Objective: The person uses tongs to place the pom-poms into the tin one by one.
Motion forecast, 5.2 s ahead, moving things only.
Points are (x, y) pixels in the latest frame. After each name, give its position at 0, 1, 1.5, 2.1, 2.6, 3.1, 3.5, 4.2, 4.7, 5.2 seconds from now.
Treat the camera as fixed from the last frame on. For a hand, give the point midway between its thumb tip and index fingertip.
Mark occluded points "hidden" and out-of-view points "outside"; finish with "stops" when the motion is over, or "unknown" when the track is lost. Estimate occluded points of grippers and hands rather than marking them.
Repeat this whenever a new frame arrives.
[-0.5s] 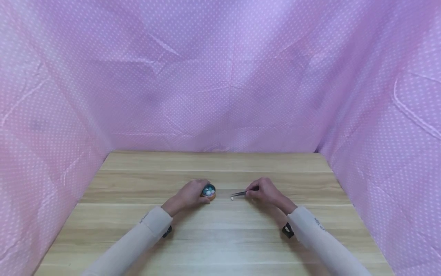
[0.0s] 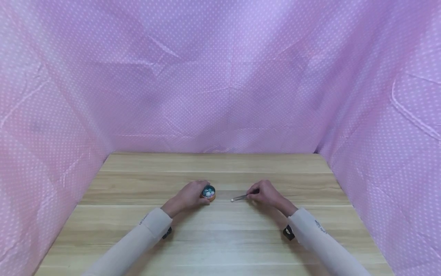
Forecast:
metal tweezers: (243, 195) (239, 194) (233, 190) (229, 189) (226, 188) (224, 190) (223, 190) (223, 191) (225, 187) (226, 184)
small pale yellow pom-pom: (232, 200) (229, 198) (222, 192) (218, 190) (214, 191) hidden hidden hidden hidden hidden
right hand: (246, 198) (244, 196) (237, 192) (232, 190) (228, 190) (226, 192) (225, 192) (226, 193) (227, 190) (228, 187)

